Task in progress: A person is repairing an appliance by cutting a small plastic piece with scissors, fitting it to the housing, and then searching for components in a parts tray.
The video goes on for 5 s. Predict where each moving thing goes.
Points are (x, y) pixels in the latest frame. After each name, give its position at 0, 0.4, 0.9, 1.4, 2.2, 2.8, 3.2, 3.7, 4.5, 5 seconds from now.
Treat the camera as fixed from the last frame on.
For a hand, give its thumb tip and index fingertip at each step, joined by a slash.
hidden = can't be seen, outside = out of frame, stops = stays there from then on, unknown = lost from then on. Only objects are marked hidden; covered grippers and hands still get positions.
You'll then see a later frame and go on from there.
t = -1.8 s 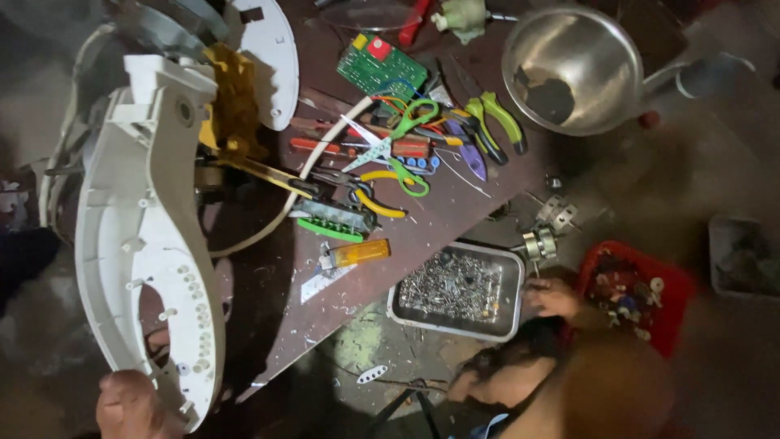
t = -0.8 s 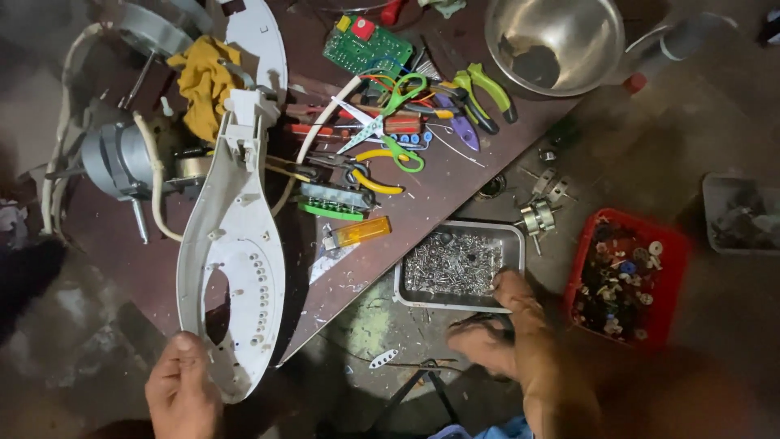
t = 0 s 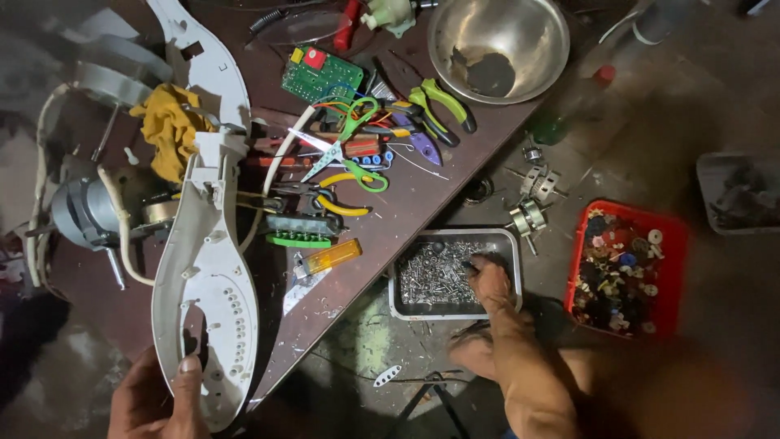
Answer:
left hand: (191, 358)/(159, 348) (183, 357)/(152, 348) (183, 360)/(153, 350) (167, 366)/(139, 358) (151, 375)/(133, 364) (147, 377)/(134, 364) (141, 380)/(130, 362) (132, 392)/(124, 375) (147, 396)/(127, 384) (143, 401)/(134, 385)
right hand: (469, 275)/(467, 263) (470, 278)/(464, 262) (455, 273)/(448, 253) (474, 266)/(465, 259) (453, 290)/(447, 288) (445, 286)/(441, 283) (444, 275)/(445, 270) (456, 266)/(456, 259) (463, 269)/(465, 269) (449, 272)/(439, 264)

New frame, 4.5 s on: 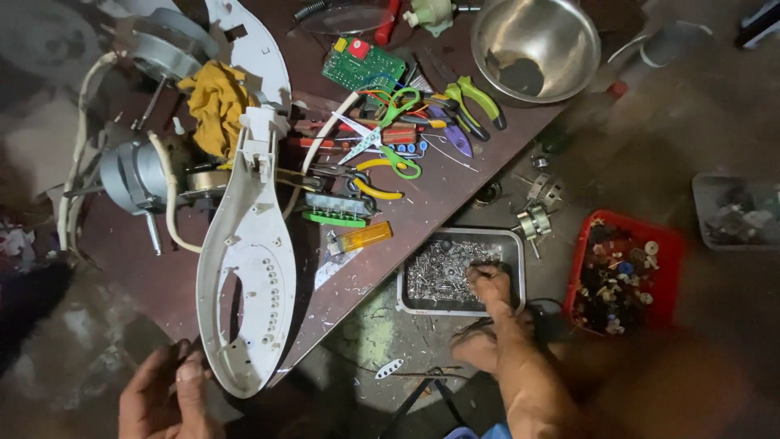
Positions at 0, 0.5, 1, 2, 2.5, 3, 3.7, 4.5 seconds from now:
white curved plastic housing: (249, 241) (249, 241) (249, 241) (249, 241) (249, 241) (249, 241) (249, 241) (268, 256)
small silver screw: hidden hidden hidden (368, 329) (357, 359) (362, 350) hidden hidden
left hand: (186, 360)/(162, 349) (172, 370)/(158, 356) unknown
right hand: (469, 270)/(471, 270) (456, 271)/(447, 263) (460, 276)/(457, 272) (372, 336)/(372, 337) (360, 365)/(361, 362) (369, 352)/(362, 348) (405, 236)/(390, 222) (301, 268)/(319, 228)

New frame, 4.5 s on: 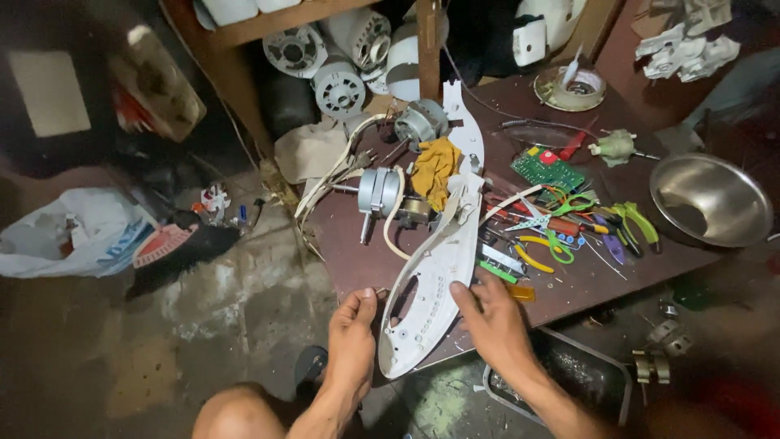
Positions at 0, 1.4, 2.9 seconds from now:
white curved plastic housing: (436, 271) (500, 277) (475, 304)
small silver screw: hidden (483, 317) (453, 319)
left hand: (370, 290)/(386, 299) (475, 323)/(480, 313) (452, 328)/(456, 334)
right hand: (461, 288)/(474, 267) (502, 326)/(501, 310) (468, 329)/(523, 269)

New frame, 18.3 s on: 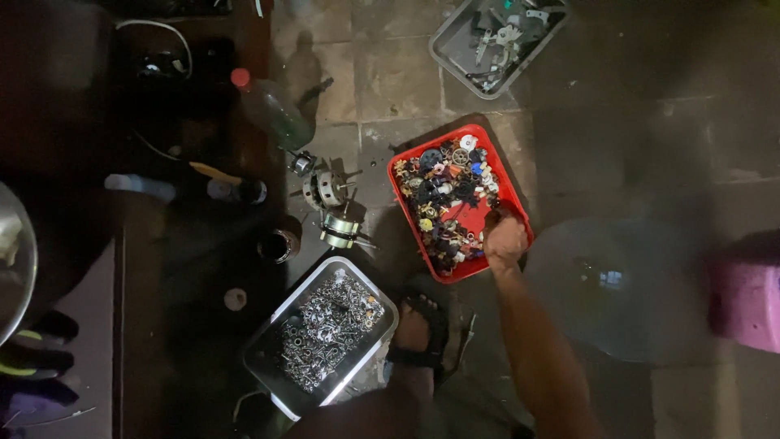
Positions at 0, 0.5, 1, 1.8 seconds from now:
small yellowish ring piece: hidden (478, 226) outside outside
right hand: (495, 216)/(495, 214) (479, 229)/(485, 215) outside outside

